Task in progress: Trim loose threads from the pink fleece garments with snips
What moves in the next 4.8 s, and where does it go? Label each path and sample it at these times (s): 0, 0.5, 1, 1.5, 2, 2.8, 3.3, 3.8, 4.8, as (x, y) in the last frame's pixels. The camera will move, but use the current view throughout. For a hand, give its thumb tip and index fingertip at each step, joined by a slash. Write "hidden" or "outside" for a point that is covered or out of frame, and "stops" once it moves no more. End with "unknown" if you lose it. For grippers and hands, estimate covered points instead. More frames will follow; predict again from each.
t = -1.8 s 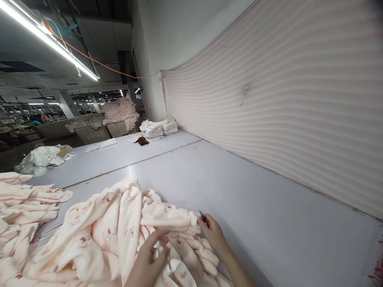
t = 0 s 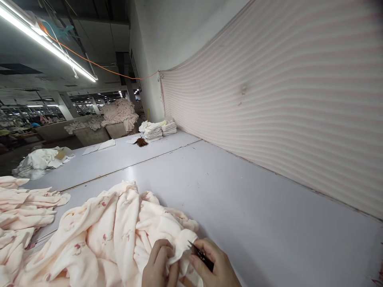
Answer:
black thread snips: (201, 255) (185, 246) (187, 266) (185, 264) (182, 262) (200, 260) (193, 220) (177, 234) (168, 255)
pink fleece garment: (153, 235) (146, 235) (141, 239) (140, 242) (140, 243) (115, 260) (123, 247) (129, 245) (124, 246)
left hand: (172, 255)/(173, 263) (172, 256)/(174, 251) (166, 254)/(169, 259) (167, 259)/(171, 264) (167, 260)/(172, 263) (76, 252)/(58, 256) unknown
right hand: (190, 255)/(189, 253) (175, 242)/(177, 252) (176, 262)/(174, 261) (176, 265)/(172, 267) (172, 264)/(171, 276) (193, 261)/(192, 254) (186, 220)/(187, 230) (169, 233)/(172, 241) (166, 254)/(162, 253)

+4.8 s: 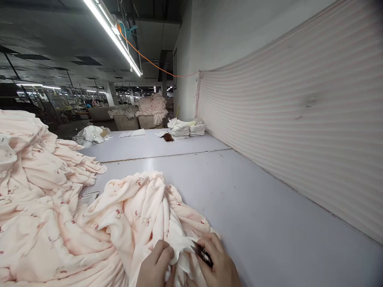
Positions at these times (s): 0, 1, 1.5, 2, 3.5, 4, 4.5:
black thread snips: (202, 254) (198, 252) (190, 247) (192, 257) (189, 256) (215, 270) outside
pink fleece garment: (162, 227) (161, 226) (162, 223) (162, 226) (161, 229) (149, 247) (138, 264)
left hand: (169, 258)/(173, 263) (171, 241)/(172, 246) (180, 249)/(180, 254) (182, 250)/(181, 258) (179, 255)/(182, 256) unknown
right hand: (201, 252)/(196, 249) (185, 242)/(183, 244) (184, 239)/(181, 244) (184, 252)/(180, 248) (181, 256)/(181, 267) (207, 269)/(208, 273) outside

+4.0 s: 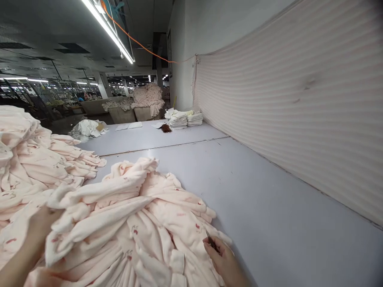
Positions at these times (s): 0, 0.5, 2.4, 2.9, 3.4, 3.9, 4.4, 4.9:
black thread snips: (212, 242) (190, 273) (189, 283) (192, 286) (193, 282) (184, 272) (184, 282) (185, 270)
pink fleece garment: (151, 228) (142, 243) (144, 236) stops
right hand: (205, 242)/(205, 245) (185, 273)/(184, 268) (179, 283)/(175, 278) outside/(174, 285) (178, 286)/(178, 272) (177, 263)/(176, 272) (174, 281)/(171, 280) (173, 272)/(172, 271)

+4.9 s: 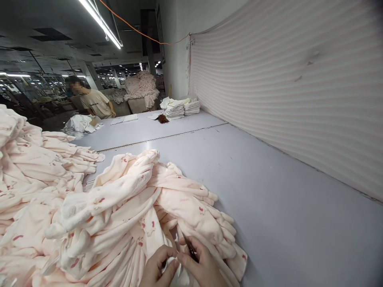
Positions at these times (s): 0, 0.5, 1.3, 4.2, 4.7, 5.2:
black thread snips: (191, 248) (193, 262) (190, 262) hidden (198, 265) (195, 270)
left hand: (180, 259)/(180, 265) (169, 277)/(176, 253) unknown
right hand: (179, 251)/(179, 250) (188, 263)/(191, 271) (185, 264)/(179, 261) unknown

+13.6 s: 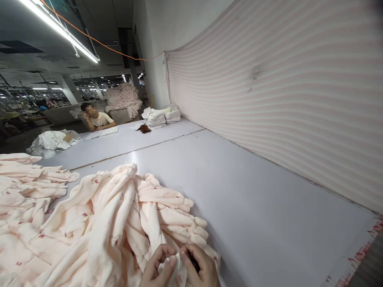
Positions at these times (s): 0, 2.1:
black thread snips: (192, 259) (220, 259)
pink fleece garment: (144, 233) (154, 243)
left hand: (173, 258)/(175, 254) outside
right hand: (183, 252)/(182, 260) (215, 253)/(204, 253)

